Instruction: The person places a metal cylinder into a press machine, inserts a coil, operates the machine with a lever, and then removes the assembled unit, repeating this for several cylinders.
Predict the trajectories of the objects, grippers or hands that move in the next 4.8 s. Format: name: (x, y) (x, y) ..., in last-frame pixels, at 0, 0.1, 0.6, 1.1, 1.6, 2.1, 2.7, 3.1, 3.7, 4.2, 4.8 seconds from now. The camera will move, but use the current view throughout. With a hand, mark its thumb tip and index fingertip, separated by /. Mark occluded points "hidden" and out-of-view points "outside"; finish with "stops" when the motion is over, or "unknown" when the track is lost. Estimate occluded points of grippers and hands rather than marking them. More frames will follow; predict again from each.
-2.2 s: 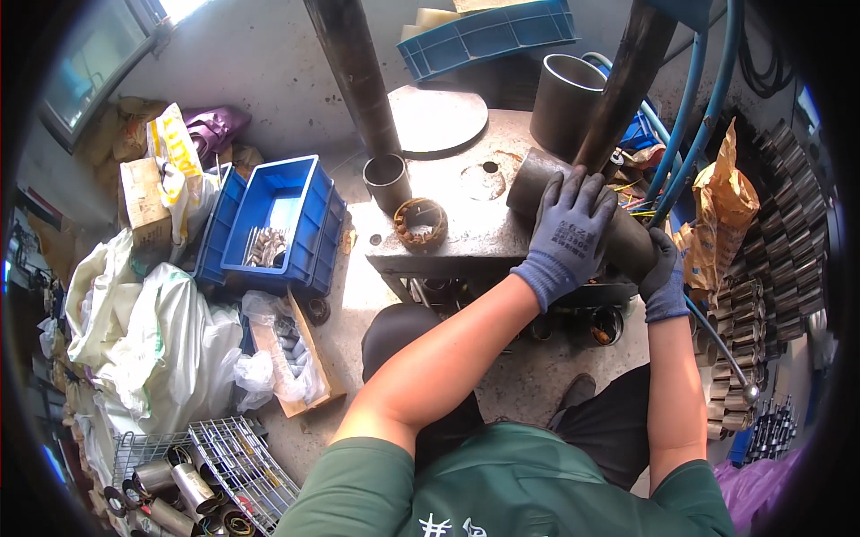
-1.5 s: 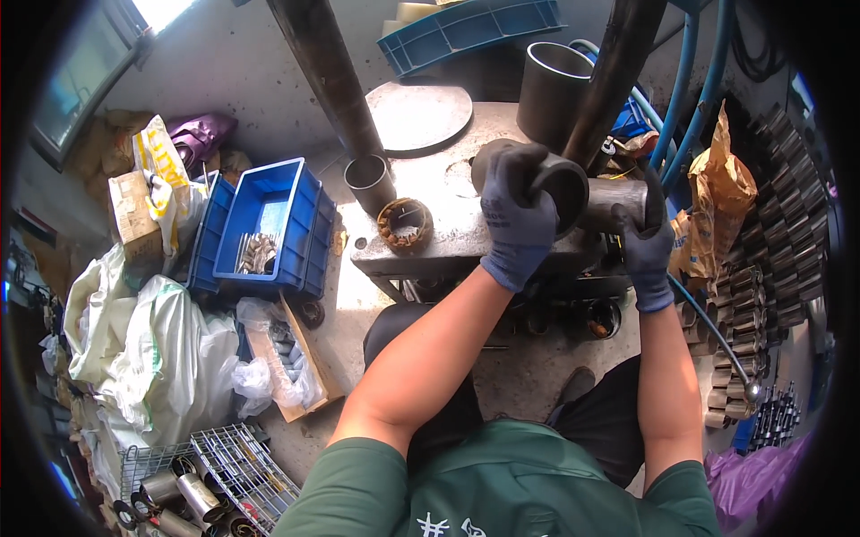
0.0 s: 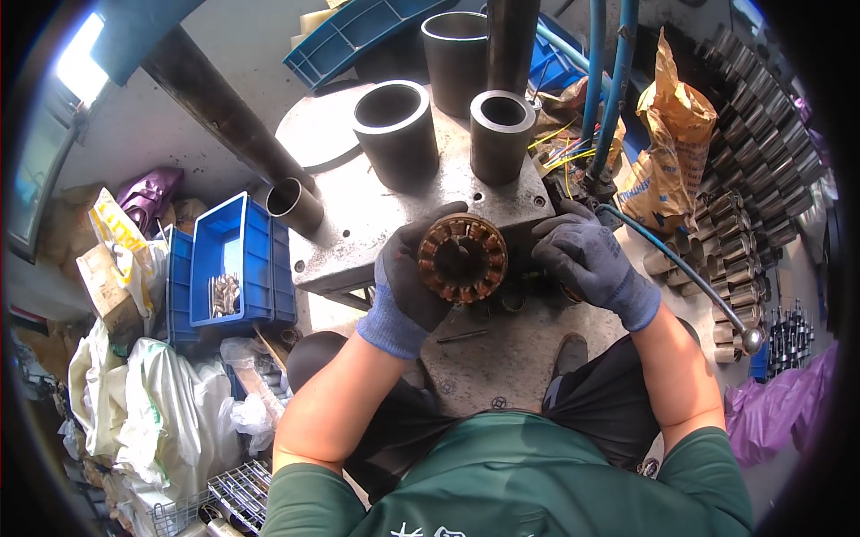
copper-wound stator coil: (462, 258) (473, 267) (509, 292) (520, 327) (638, 302) (654, 471) (584, 503) (574, 500) hidden hidden hidden
left hand: (422, 225)/(460, 211) (433, 226)/(476, 219) (476, 257)/(500, 219) (497, 291)/(529, 240) (488, 258)/(507, 227) (497, 289)/(518, 270) (468, 306)/(477, 291) (465, 310)/(473, 295) (483, 307)/(496, 288) (284, 303)/(265, 276) (223, 530)/(211, 529)
right hand: (545, 266)/(539, 254) (545, 275)/(530, 259) (548, 252)/(517, 292) (537, 301)/(519, 317) (641, 300)/(648, 283) (661, 471)/(667, 475) (585, 508)/(586, 510) (589, 500)/(588, 505) (607, 410)/(604, 415) (600, 277)/(596, 261) (529, 244)/(515, 228)

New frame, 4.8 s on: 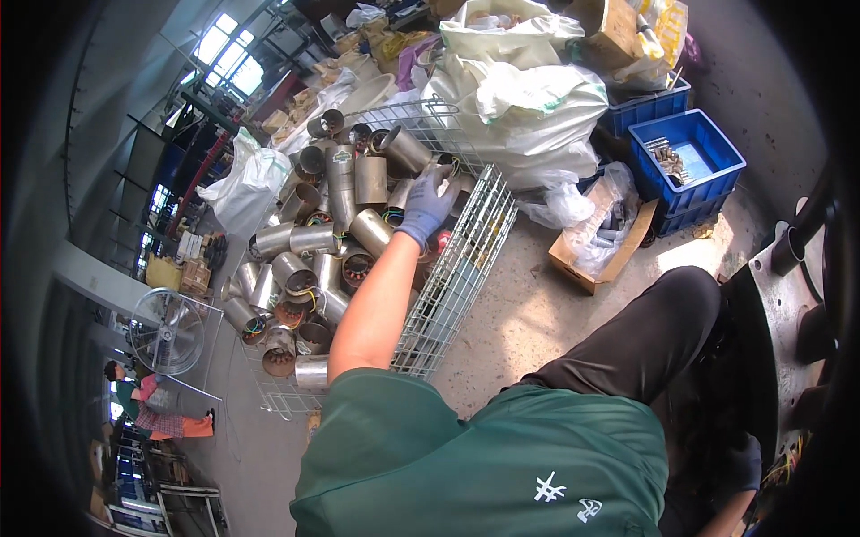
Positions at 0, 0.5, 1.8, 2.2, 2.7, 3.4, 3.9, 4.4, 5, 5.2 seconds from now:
cylindrical motor housing with wires: (372, 232) (376, 237) (785, 260) (762, 463) (783, 443) hidden hidden hidden hidden hidden
left hand: (455, 186)/(447, 172) (391, 252)/(373, 204) (763, 224)/(777, 189) unknown
right hand: (733, 450)/(744, 434) (733, 463)/(745, 448) (743, 451)/(763, 427) unknown

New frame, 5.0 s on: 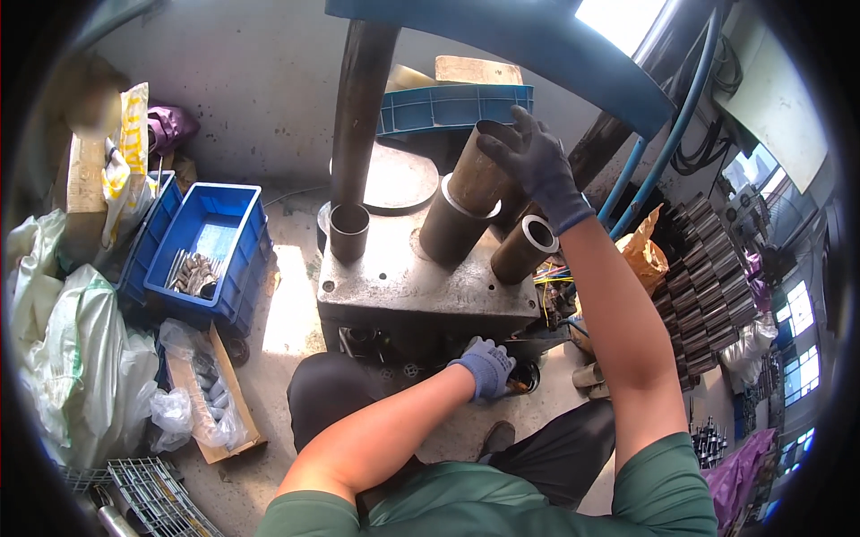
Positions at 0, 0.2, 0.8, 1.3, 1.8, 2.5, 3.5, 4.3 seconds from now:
narrow thick steel sleeve: (523, 250) (523, 250) (523, 250) (518, 248) (493, 305) (522, 108) (505, 109) (510, 117)
short thin steel tube: (348, 232) (348, 232) (348, 232) (348, 232) (348, 232) (348, 232) (348, 232) (373, 175)
blue press lever with ball knob: (636, 365) (636, 365) (640, 345) (637, 315) (652, 323) hidden (647, 328) hidden
left hand: (503, 389)/(501, 365) (504, 388)/(502, 362) (504, 362)/(503, 333) (532, 264)/(496, 209) (479, 297)/(471, 274) (505, 78)/(473, 44) (469, 107)/(428, 59) (383, 172)/(357, 142)
right hand: (481, 146)/(514, 113) (549, 263)/(563, 223) (695, 349)/(694, 338) (699, 295)/(686, 297) (701, 282)/(695, 279) (696, 286)/(701, 274) (695, 288)/(696, 278) (689, 272)/(698, 259)

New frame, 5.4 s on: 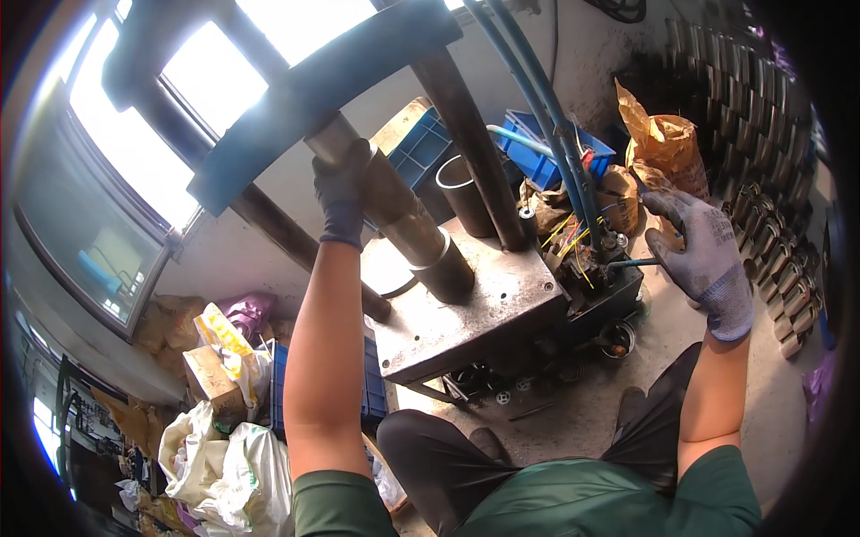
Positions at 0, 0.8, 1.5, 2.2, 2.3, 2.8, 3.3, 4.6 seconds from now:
short thin steel tube: (333, 140) (341, 142) (347, 151) hidden hidden hidden hidden (362, 166)
blue press lever with ball knob: (642, 262) (652, 322) (632, 294) (643, 312) (653, 320) (647, 320) (645, 319) (652, 322)
left hand: (358, 143)/(335, 150) (380, 138)/(345, 150) (386, 149)/(347, 154) unknown
right hand: (652, 237)/(654, 201) (672, 405)/(690, 396) (673, 331)/(672, 302) (679, 400)/(687, 381) (678, 405)/(689, 393) (671, 398)/(689, 390) (676, 391)/(690, 390) (672, 411)/(685, 399)

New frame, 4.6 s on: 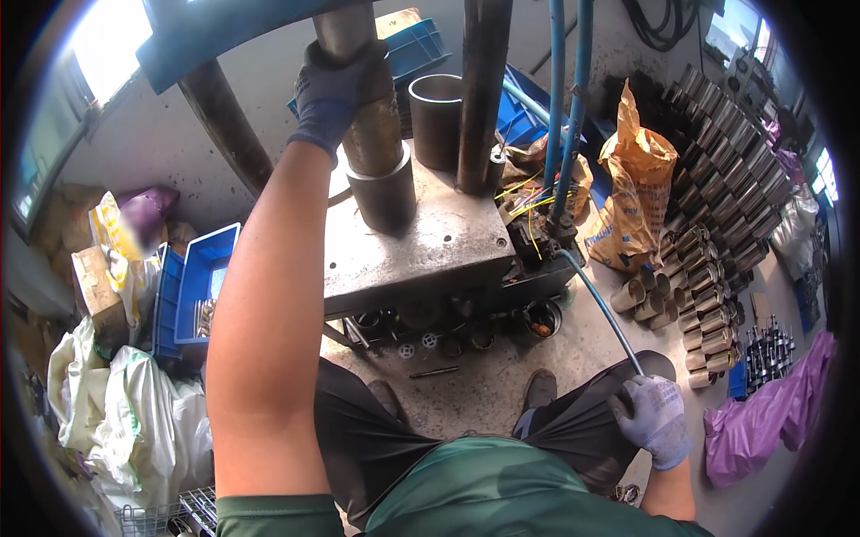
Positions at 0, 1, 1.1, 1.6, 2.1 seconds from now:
short thin steel tube: (345, 32) (351, 58) (351, 60) (352, 71) (352, 75)
left hand: (384, 49)/(334, 47) (388, 71)/(343, 67) (388, 74)/(342, 68) stops
right hand: (612, 408)/(628, 400) (610, 403)/(633, 402) (610, 402)/(632, 401) (631, 388)/(637, 366) (626, 394)/(633, 369)

